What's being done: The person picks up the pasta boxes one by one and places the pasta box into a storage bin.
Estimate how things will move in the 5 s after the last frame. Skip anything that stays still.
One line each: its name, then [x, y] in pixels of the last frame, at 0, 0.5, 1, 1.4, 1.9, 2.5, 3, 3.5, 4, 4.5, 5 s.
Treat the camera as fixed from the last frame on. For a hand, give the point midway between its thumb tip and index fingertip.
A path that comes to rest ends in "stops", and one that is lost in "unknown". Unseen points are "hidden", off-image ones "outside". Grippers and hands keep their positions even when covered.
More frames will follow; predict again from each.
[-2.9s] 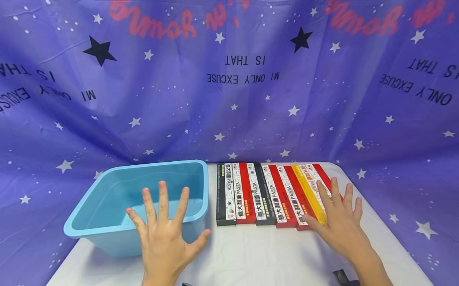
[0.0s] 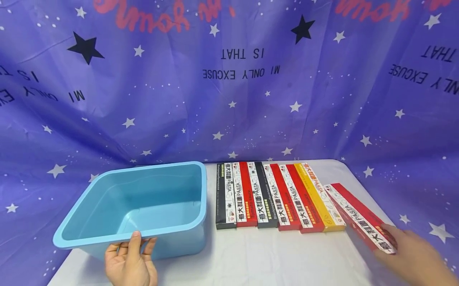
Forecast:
red pasta box: [360, 217] [376, 208] [345, 178] [297, 170] [246, 151] [186, 155] [159, 166] [156, 190] [149, 202] [159, 214] [159, 214]
right hand: [378, 240] [398, 219] [371, 187] [332, 172] [284, 145] [216, 140] [185, 147] [168, 173] [165, 186] [178, 190] [211, 181]

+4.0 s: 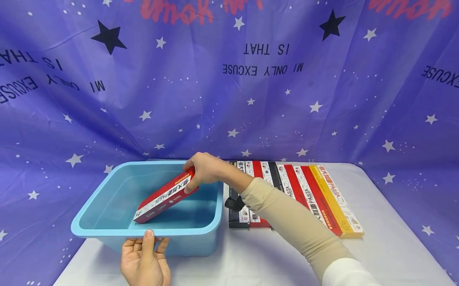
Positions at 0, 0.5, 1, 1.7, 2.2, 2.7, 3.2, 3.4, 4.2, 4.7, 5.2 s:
red pasta box: [165, 197] [186, 204] stops
yellow pasta box: [336, 200] [336, 200] [336, 200] [336, 200] [332, 190] [339, 198] [364, 204] [375, 208] [363, 173] [287, 158] [207, 173]
right hand: [182, 182] [193, 187] [229, 180] [318, 190] [339, 217] [355, 225] [395, 224] [412, 221] [416, 186] [338, 158] [252, 163]

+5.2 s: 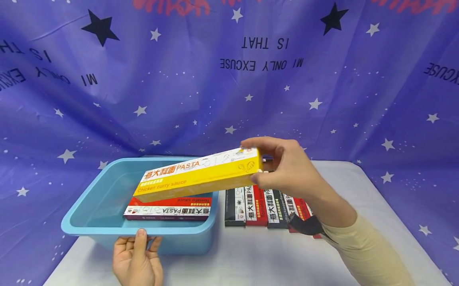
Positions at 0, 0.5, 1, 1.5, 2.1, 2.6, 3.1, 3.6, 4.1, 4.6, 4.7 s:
yellow pasta box: [199, 175] [162, 200] [158, 209] [158, 218] [162, 223] stops
red pasta box: [307, 211] [307, 211] [307, 211] [307, 211] [307, 211] [307, 211] [313, 195] [319, 199] [335, 206] [356, 205] [356, 203]
right hand: [247, 163] [182, 187] [162, 206] [183, 208] [200, 207] [268, 194] [315, 204] [327, 224] [357, 225] [384, 213] [384, 212]

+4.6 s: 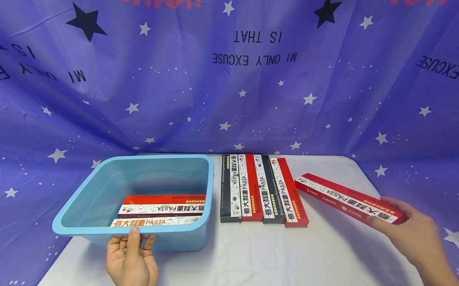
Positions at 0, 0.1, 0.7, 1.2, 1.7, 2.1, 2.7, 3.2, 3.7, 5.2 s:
red pasta box: [349, 200] [349, 198] [311, 179] [242, 156] [151, 167] [127, 186] [123, 187] [145, 203] stops
red pasta box: [288, 191] [288, 191] [288, 191] [288, 191] [288, 191] [288, 191] [288, 191] [288, 191] [288, 191] [312, 197]
right hand: [377, 207] [377, 206] [351, 187] [288, 149] [198, 148] [160, 162] [154, 167] [177, 171] [200, 186] [331, 215]

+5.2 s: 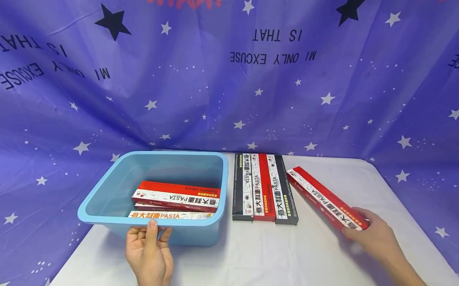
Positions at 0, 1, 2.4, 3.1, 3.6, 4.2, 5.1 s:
red pasta box: [328, 199] [322, 172] [175, 195] [178, 205] [177, 208] [168, 213] [168, 213]
right hand: [347, 220] [368, 180] [180, 184] [198, 200] [202, 197] [246, 184] [290, 209]

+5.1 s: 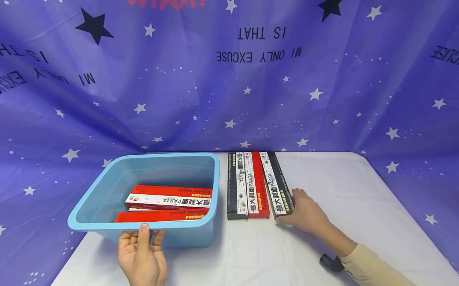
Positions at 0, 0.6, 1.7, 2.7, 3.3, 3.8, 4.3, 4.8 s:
black pasta box: [278, 184] [287, 183] [322, 206] [255, 151] [181, 166] [155, 173] [163, 189] [163, 189]
right hand: [283, 206] [304, 209] [355, 211] [304, 144] [200, 146] [174, 153] [197, 163] [238, 177]

